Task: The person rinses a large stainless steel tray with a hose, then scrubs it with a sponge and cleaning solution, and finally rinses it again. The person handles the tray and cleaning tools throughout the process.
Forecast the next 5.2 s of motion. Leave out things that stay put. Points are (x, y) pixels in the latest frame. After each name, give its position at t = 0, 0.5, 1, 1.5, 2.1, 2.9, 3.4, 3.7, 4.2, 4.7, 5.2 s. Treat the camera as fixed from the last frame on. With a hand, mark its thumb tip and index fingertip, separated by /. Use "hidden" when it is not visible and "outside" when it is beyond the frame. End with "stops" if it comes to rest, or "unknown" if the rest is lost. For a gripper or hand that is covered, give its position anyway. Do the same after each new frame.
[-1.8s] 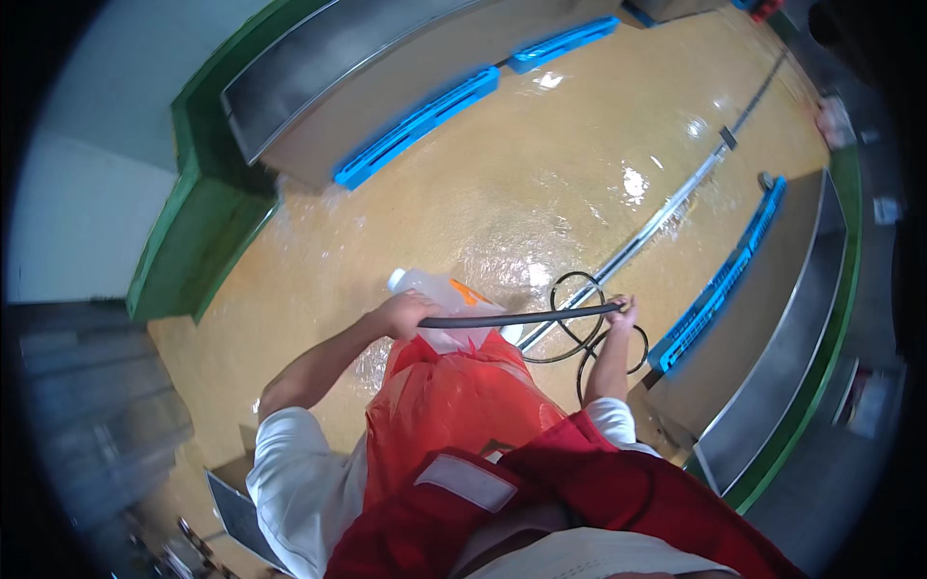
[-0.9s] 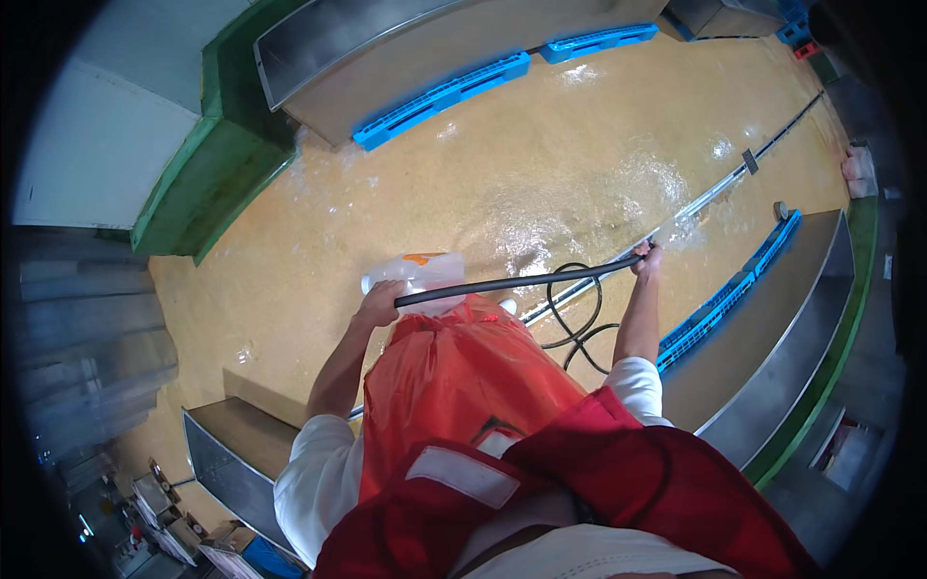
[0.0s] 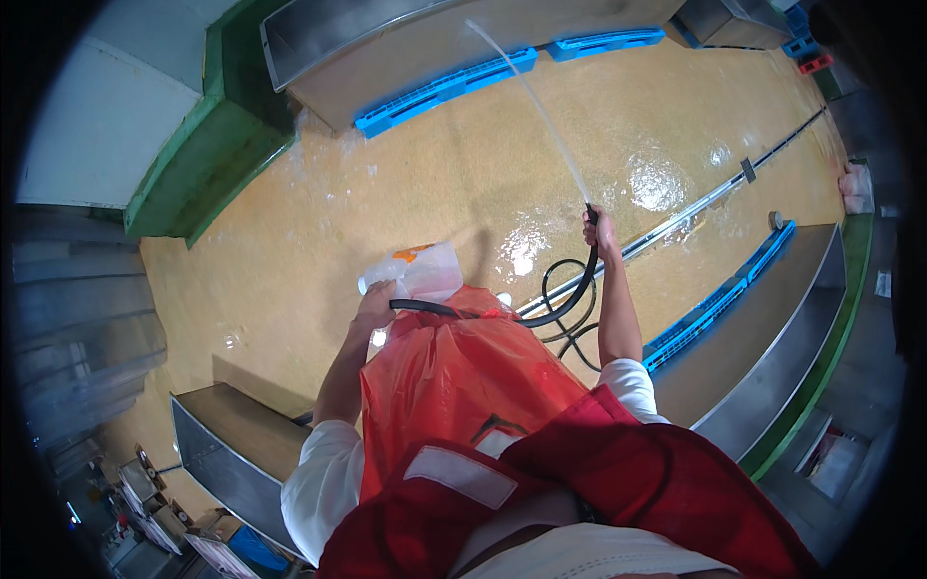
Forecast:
black rubber hose: (543, 320) (548, 320) (548, 325) (549, 314) (561, 300) (567, 301) (528, 289) (489, 303) (447, 311) (431, 334) (345, 340)
translucent plastic jug with orange label: (417, 274) (416, 273) (416, 281) (423, 274) (434, 262) (493, 226) (477, 204) (462, 209) (441, 217) (440, 232) (393, 245)
left hand: (392, 307)/(396, 286) (392, 308)/(395, 284) (400, 318)/(395, 292) (401, 311)/(400, 285) (409, 298)/(410, 275) (449, 226)/(458, 219) (433, 206)/(440, 201) (423, 199)/(437, 198) (405, 195)/(415, 197) (407, 206)/(418, 212) (363, 214)/(373, 219)
right hand: (594, 206)/(588, 218) (599, 214)/(593, 225) (547, 212)/(550, 227) (625, 214)/(620, 224) (673, 246)/(663, 251) (692, 342)/(682, 339) (629, 374)/(622, 367) (560, 413)/(555, 406) (547, 407)/(537, 401) (497, 452)/(491, 443) (376, 454)/(374, 443)

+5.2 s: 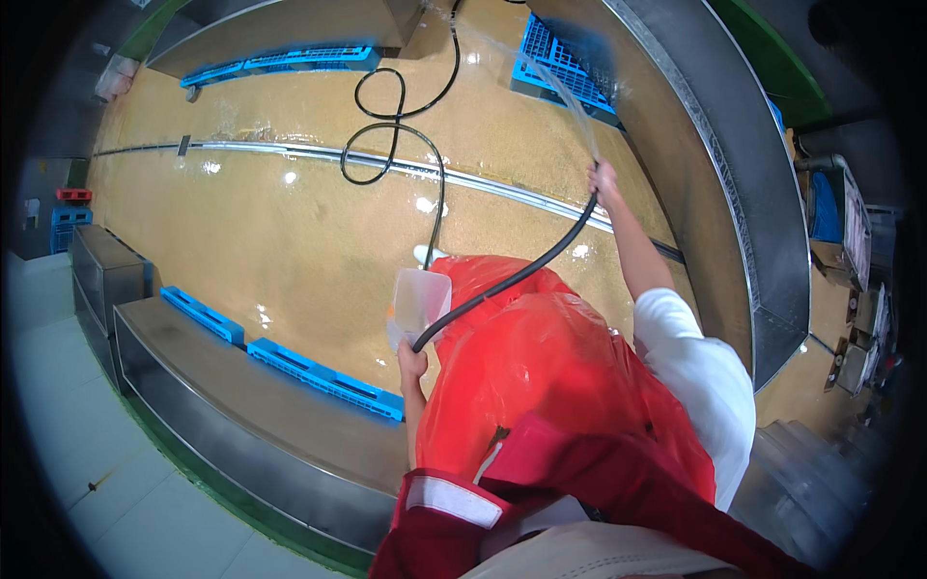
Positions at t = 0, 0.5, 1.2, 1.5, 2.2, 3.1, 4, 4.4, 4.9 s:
black rubber hose: (521, 274) (537, 291) (518, 230) (517, 105) outside outside outside outside outside
translucent plastic jug with orange label: (419, 305) (449, 275) (431, 178) (429, 64) outside outside outside outside outside
left hand: (416, 350)/(413, 339) (417, 322)/(420, 312) (375, 227)/(386, 214) (372, 105)/(385, 93) outside outside outside outside outside
right hand: (599, 157)/(590, 167) (655, 230)/(656, 231) (626, 132)/(624, 135) (610, 31)/(612, 36) outside outside outside outside outside

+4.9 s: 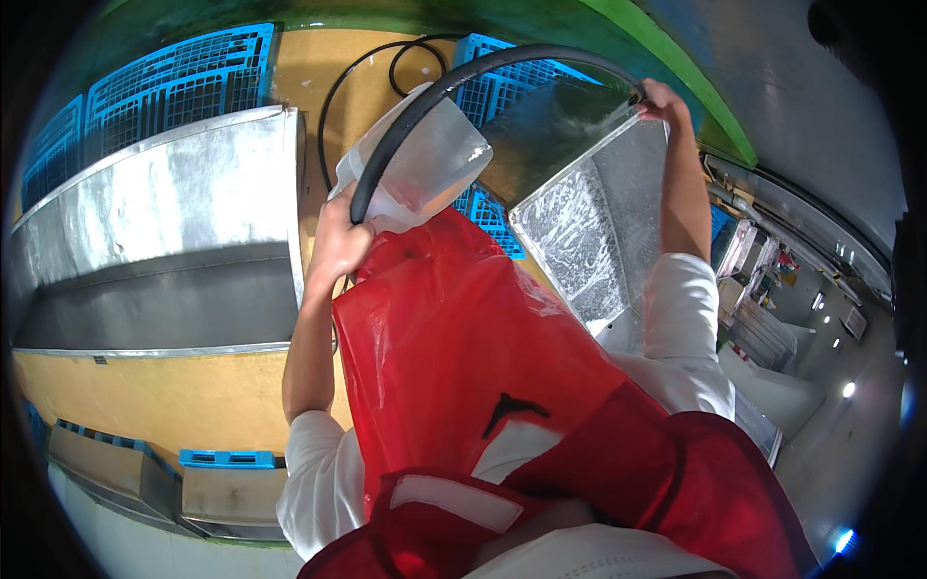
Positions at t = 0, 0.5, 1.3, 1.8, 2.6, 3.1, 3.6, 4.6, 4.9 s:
black rubber hose: (466, 71) (459, 49) (441, 53) (510, 63) (502, 77) (462, 189) (522, 316) (558, 367) (561, 371)
translucent plastic jug with orange label: (411, 161) (395, 151) (401, 163) (419, 173) (435, 194) (442, 294) (458, 372) (498, 394) (505, 396)
left hand: (367, 228)/(372, 190) (346, 219)/(355, 187) (349, 234)/(356, 206) (367, 229)/(378, 198) (381, 256)/(391, 224) (415, 355)/(411, 332) (427, 408)/(431, 395) (476, 422)/(480, 416) (485, 426)/(487, 422)
right hand: (639, 82)/(636, 95) (621, 102)/(613, 112) (584, 116)/(582, 126) (669, 99)/(664, 116) (682, 108)/(676, 126) (633, 164)/(617, 177) (659, 219)/(650, 218) (658, 267)/(659, 258) (639, 268)/(638, 257)

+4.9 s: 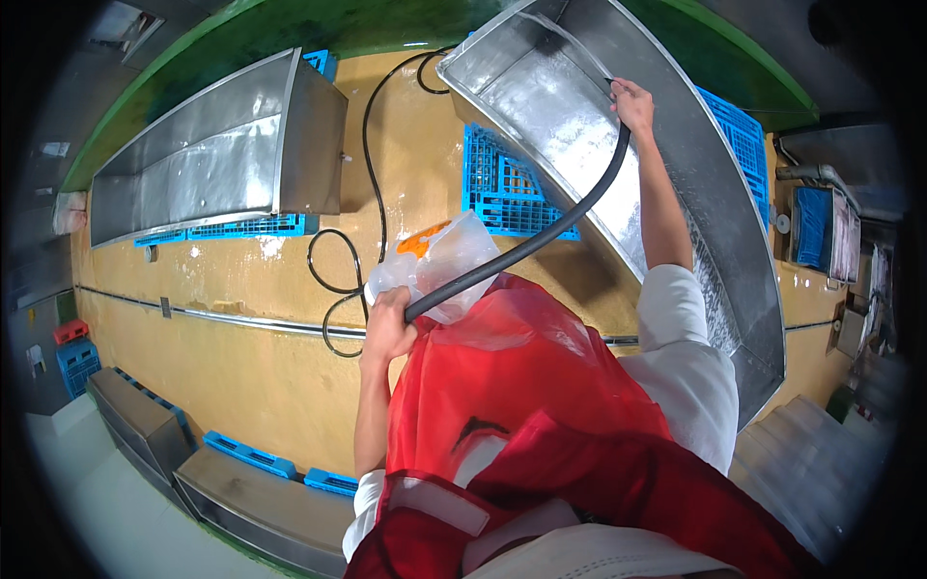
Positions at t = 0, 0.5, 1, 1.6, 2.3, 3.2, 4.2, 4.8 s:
black rubber hose: (539, 240) (548, 235) (548, 267) (549, 291) (453, 376) (462, 483) (457, 493) (449, 502)
translucent plastic jug with orange label: (437, 268) (445, 276) (448, 280) (451, 296) (351, 372) (386, 443) (383, 458) (379, 458)
left hand: (404, 322)/(405, 308) (411, 332)/(417, 315) (412, 337)/(421, 320) (413, 348)/(415, 339) (325, 407)/(330, 397) (360, 466)/(363, 461) (360, 482)/(366, 476) (356, 481)/(362, 476)
right hand: (615, 84)/(615, 81) (622, 88)/(621, 84) (602, 112)/(597, 110) (619, 118)/(613, 113) (562, 271)/(546, 279) (542, 397)/(534, 406) (552, 441)/(544, 447) (521, 440)/(514, 448)

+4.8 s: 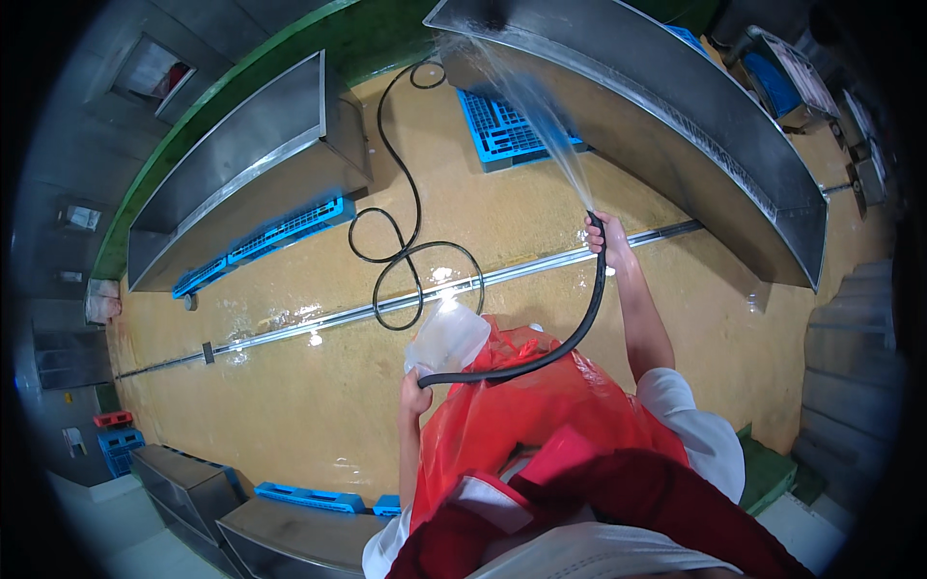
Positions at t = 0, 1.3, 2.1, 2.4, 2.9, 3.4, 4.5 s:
black rubber hose: (550, 358) (548, 367) (552, 365) (557, 363) (537, 375) (515, 373) (515, 372)
translucent plastic jug with orange label: (448, 337) (447, 339) (450, 333) (460, 322) (448, 319) (435, 320) (440, 310)
left hand: (422, 386)/(428, 374) (418, 383)/(426, 372) (415, 371)/(423, 361) (419, 350)/(429, 340) (405, 345)/(415, 338) (397, 352)/(407, 342) (404, 337)/(411, 330)
right hand: (595, 213)/(592, 221) (631, 246)/(624, 251) (657, 281)/(650, 282) (681, 322)/(676, 320) (652, 300)/(644, 303) (600, 256)/(591, 263) (623, 279)/(614, 282)

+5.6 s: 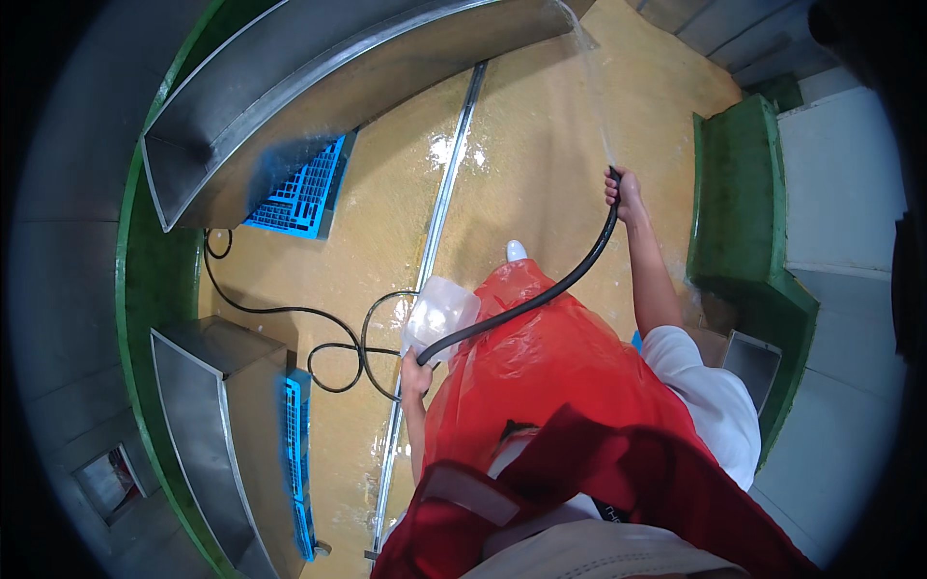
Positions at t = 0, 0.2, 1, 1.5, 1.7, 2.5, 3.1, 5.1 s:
black rubber hose: (542, 298) (545, 281) (587, 205) (590, 208) (592, 214) (594, 212) (580, 221) (533, 240)
translucent plastic jug with orange label: (440, 318) (438, 310) (475, 244) (475, 246) (474, 249) (473, 247) (459, 257) (419, 274)
left hand: (425, 362)/(424, 348) (427, 359)/(427, 343) (465, 296)/(465, 284) (466, 300)/(467, 290) (468, 302)/(468, 292) (468, 301)/(466, 285) (457, 315)/(454, 299) (405, 321)/(406, 309)
right hand: (616, 168)/(607, 172) (590, 147)/(583, 154) (652, 117)/(645, 118) (642, 112)/(636, 114) (636, 114)/(631, 117) (636, 112)/(631, 116) (607, 104)/(602, 111) (562, 114)/(555, 120)

